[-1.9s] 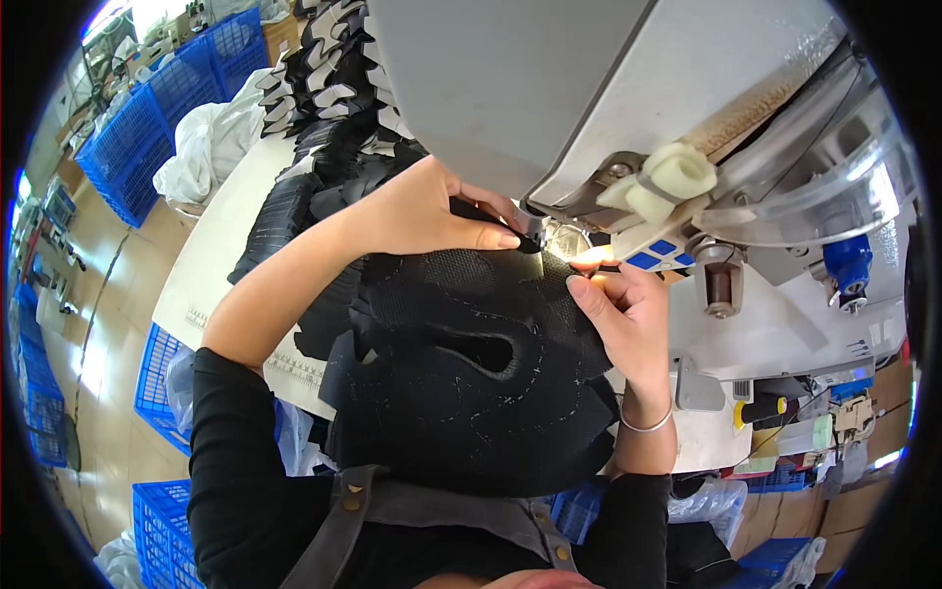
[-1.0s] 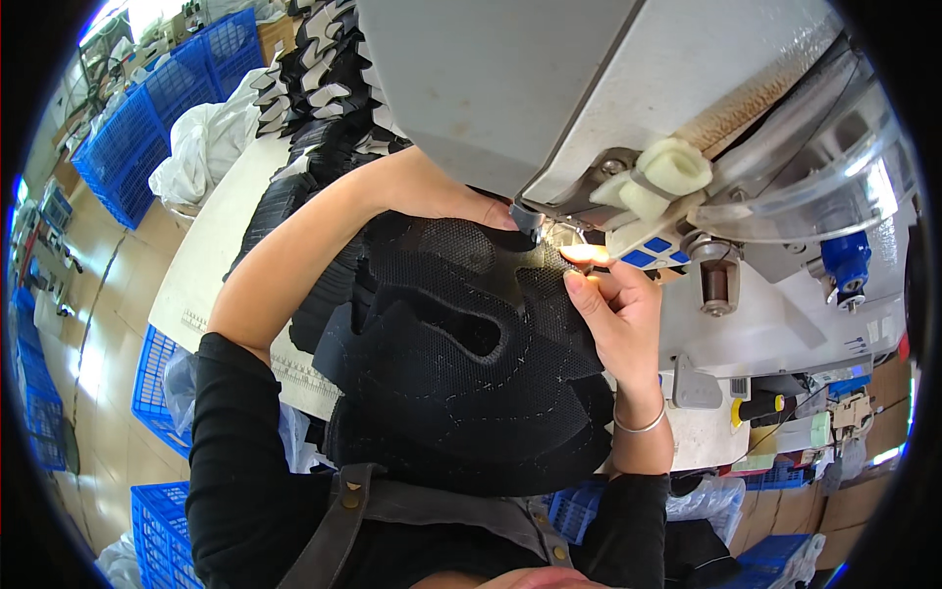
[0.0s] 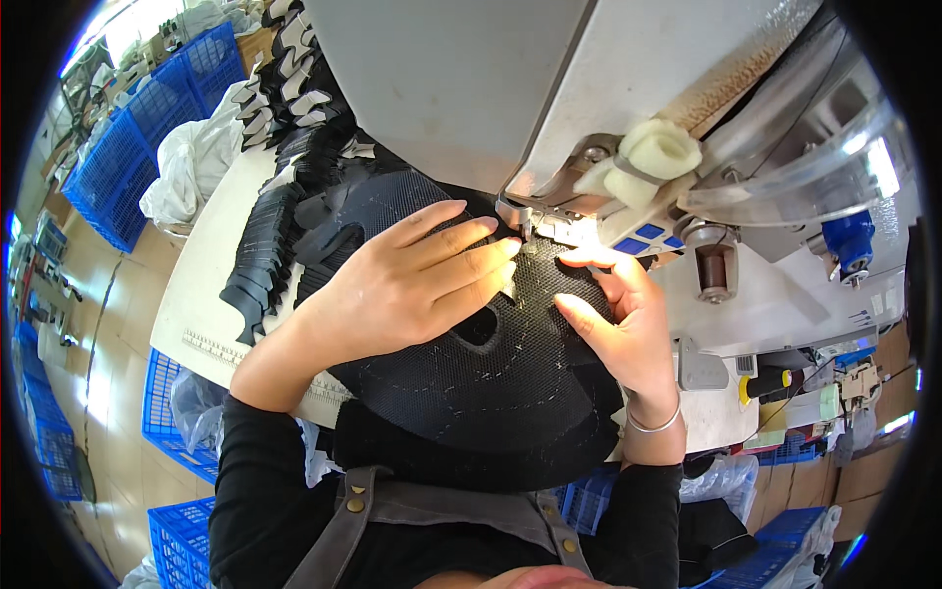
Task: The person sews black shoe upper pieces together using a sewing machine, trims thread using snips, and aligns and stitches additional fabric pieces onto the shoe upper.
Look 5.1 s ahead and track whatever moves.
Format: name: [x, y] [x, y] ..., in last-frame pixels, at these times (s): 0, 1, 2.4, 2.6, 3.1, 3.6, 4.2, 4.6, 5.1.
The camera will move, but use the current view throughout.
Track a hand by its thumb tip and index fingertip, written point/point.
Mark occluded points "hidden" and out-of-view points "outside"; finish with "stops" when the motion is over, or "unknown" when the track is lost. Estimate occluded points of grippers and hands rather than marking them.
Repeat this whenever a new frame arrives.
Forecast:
black mesh shoe upper: [486, 353] [491, 343] [485, 336] [485, 335] [479, 324] [519, 320] [508, 294] [547, 284] [493, 315]
left hand: [471, 296]/[491, 275] [472, 291]/[508, 246] [441, 348]/[461, 250] [444, 353]/[464, 255] [426, 298]/[432, 234] [504, 321]/[530, 261] [470, 284]/[504, 254] [481, 260]/[497, 246] [485, 261]/[504, 238]
right hand: [560, 307]/[568, 261] [548, 309]/[545, 269] [587, 280]/[573, 264] [590, 283]/[577, 265] [585, 278]/[573, 258] [572, 287]/[562, 265] [528, 288]/[533, 274] [504, 295]/[519, 263] [531, 361]/[511, 296]

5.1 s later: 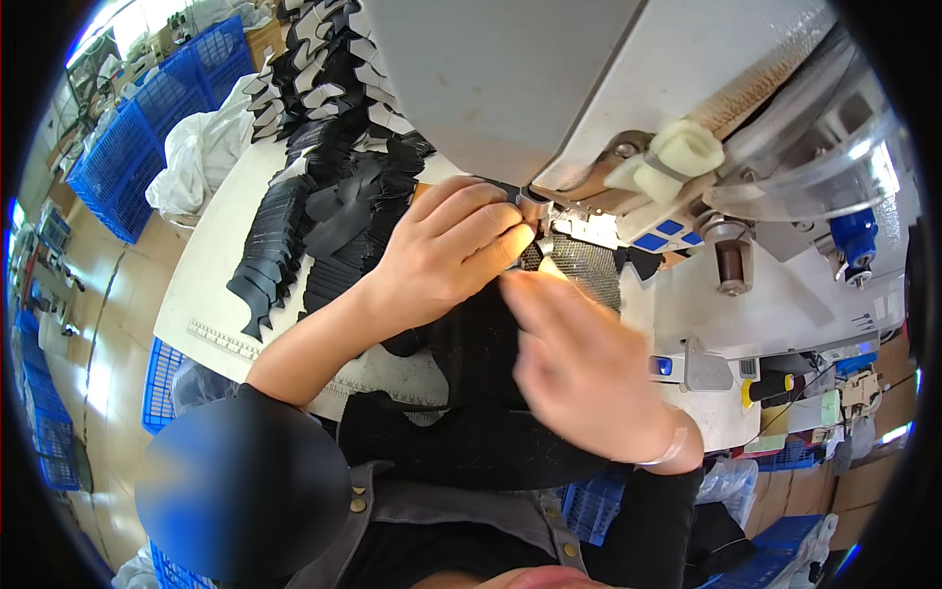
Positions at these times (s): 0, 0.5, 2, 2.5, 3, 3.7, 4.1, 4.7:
black mesh shoe upper: [508, 309] [521, 306] [451, 295] [468, 278] [517, 279] [540, 286] [530, 283] [473, 296]
curved black overlay piece: hidden hidden [348, 168] [353, 196] [461, 277] [498, 293] [489, 317] [485, 320]
left hand: [501, 256]/[521, 233] [510, 268]/[548, 241] [462, 241]/[474, 239] [357, 243]/[344, 214] [448, 318]/[461, 299] [488, 320]/[515, 298] [506, 278]/[501, 208] [524, 255]/[489, 269]
right hand: [544, 355]/[527, 290] [554, 330]/[553, 323] [577, 308]/[569, 291] [602, 299]/[582, 261] [510, 394]/[509, 353] [505, 352]/[500, 331] [528, 329]/[530, 369] [528, 331]/[512, 352]

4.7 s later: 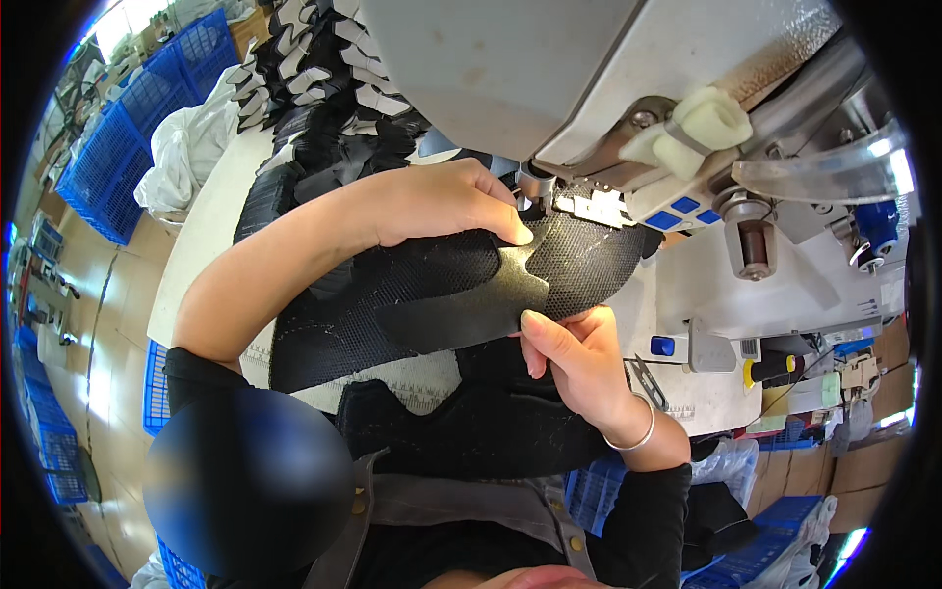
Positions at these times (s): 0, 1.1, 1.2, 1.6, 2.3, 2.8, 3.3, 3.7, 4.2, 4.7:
black mesh shoe upper: [471, 280] [479, 295] [465, 281] [516, 235] [516, 216] [551, 233] [439, 225] [496, 179] [611, 237] hidden
black mesh shoe upper: [500, 405] [500, 405] [500, 405] [500, 405] [500, 405] [500, 405] [500, 405] [500, 405] [500, 405] [466, 395]
curved black overlay piece: [486, 306] [535, 290] [528, 283] [534, 251] [541, 240] [531, 217] [520, 220] hidden hidden hidden
left hand: [524, 236]/[487, 252] [544, 222]/[534, 215] [544, 222]/[532, 216] [505, 262]/[503, 213] [499, 255]/[525, 244] [487, 214]/[501, 220] [500, 268]/[516, 251] [498, 218]/[515, 217] [460, 216]/[468, 200] [238, 322]/[242, 285]
right hand: [531, 316]/[514, 338] [584, 253]/[580, 278] [578, 253]/[574, 278] [566, 257]/[557, 280] [607, 264]/[596, 244] [578, 283]/[572, 270] [584, 265]/[579, 244] [622, 202]/[624, 182] [625, 239]/[626, 220] [572, 388]/[586, 309]

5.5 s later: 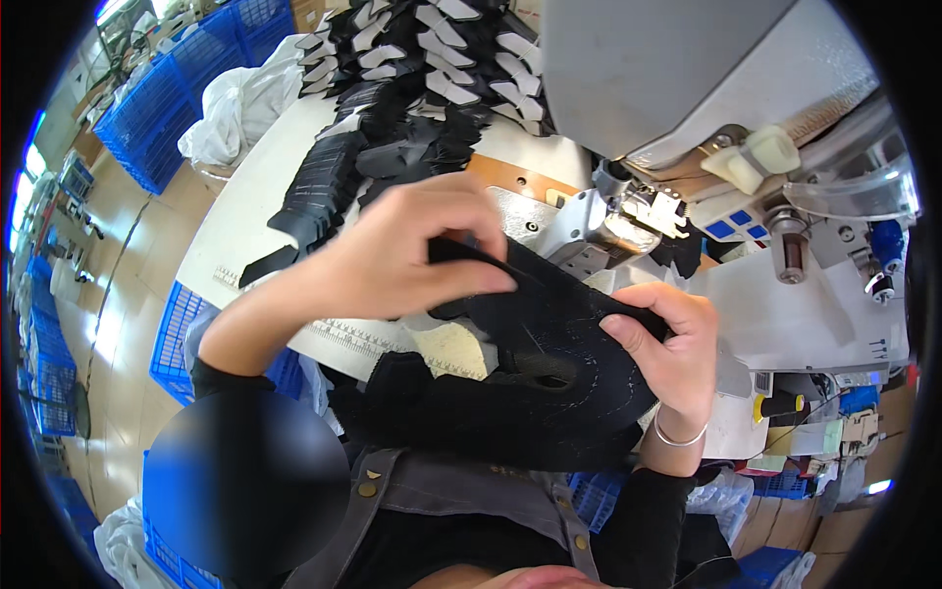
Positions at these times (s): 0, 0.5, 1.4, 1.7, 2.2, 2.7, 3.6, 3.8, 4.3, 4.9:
black mesh shoe upper: [537, 346] [580, 308] [568, 278] [576, 289] [585, 304] [568, 290] [592, 290] [585, 283] [630, 298] [611, 262]
curved black overlay piece: [464, 258] [594, 248] [598, 196] [617, 214] [642, 224] [599, 225] [623, 223] [620, 214] [656, 221] [657, 214]
left hand: [475, 278]/[471, 260] [556, 246]/[573, 229] [574, 192]/[574, 171] [535, 236]/[579, 226] [546, 249]/[577, 222] [532, 278]/[562, 194] [525, 290]/[545, 206] [520, 271]/[548, 202] [583, 299]/[609, 241] [535, 245]/[580, 227]
right hand: [599, 324]/[609, 301] [616, 277]/[621, 265] [633, 253]/[629, 241] [618, 283]/[628, 256] [587, 305]/[610, 253] [646, 279]/[642, 258] [650, 268]/[647, 249] [654, 261]/[649, 239] [645, 270]/[639, 239] [597, 263]/[605, 256]

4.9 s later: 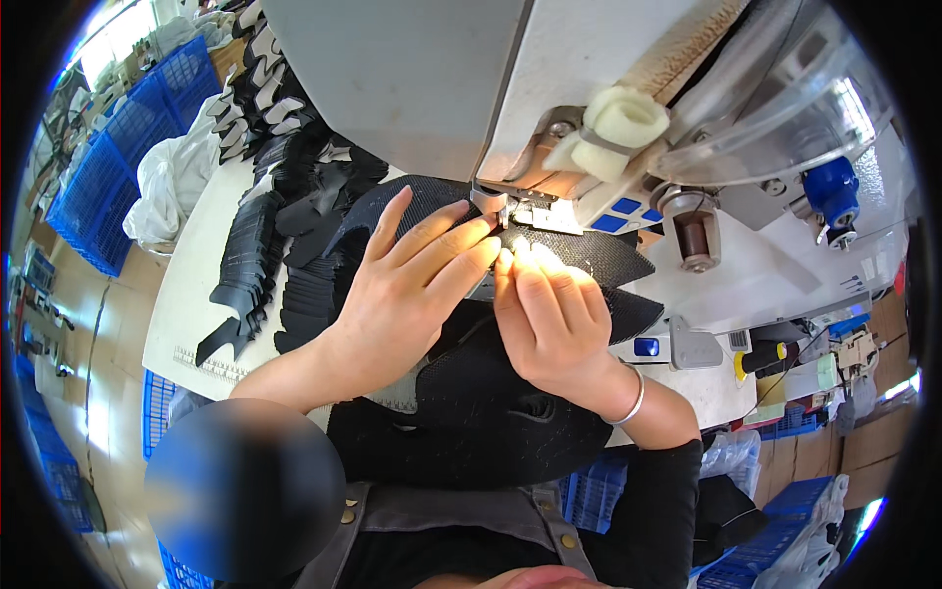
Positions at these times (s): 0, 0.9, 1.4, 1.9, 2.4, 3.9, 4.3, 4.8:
black mesh shoe upper: [486, 294] [497, 290] [486, 306] [483, 291] [468, 294] [506, 266] [517, 268] [498, 282]
curved black overlay piece: hidden hidden hidden hidden hidden [474, 269] [481, 276] [469, 319]
left hand: [442, 276]/[481, 248] [469, 254]/[488, 227] [476, 267]/[508, 237] [472, 252]/[487, 235] [416, 277]/[431, 251] [463, 303]/[484, 286] [465, 312]/[487, 287] [492, 271]/[462, 208]
right hand: [508, 280]/[514, 271] [484, 306]/[482, 275] [528, 321]/[525, 311] [515, 306]/[517, 302] [573, 284]/[556, 239] [482, 344]/[480, 332] [487, 330]/[474, 337] [518, 320]/[506, 350]

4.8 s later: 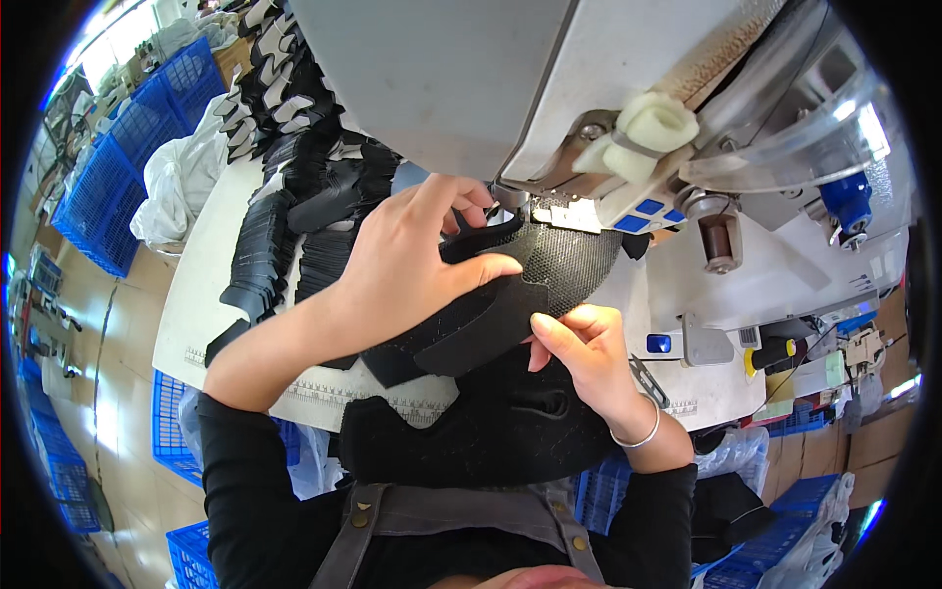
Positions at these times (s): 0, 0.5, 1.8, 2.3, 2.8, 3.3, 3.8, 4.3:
black mesh shoe upper: [515, 280] [453, 288] [452, 306] [475, 265] [499, 232] [532, 244] [529, 238] [472, 195]
curved black overlay piece: [486, 317] [476, 311] [511, 305] [489, 280] [521, 249] [513, 233] [512, 221] hidden
left hand: [509, 268]/[479, 206] [516, 243]/[508, 242] [525, 243]/[517, 216] [484, 256]/[467, 208] [484, 271]/[513, 253] [472, 229]/[491, 238] [474, 224]/[501, 222] [475, 240]/[492, 235]
right hand: [534, 317]/[522, 348] [523, 315]/[503, 353] [560, 267]/[559, 300] [548, 262]/[535, 289] [585, 293]/[572, 266] [576, 287]/[563, 268] [570, 275]/[557, 255] [623, 235]/[625, 212]

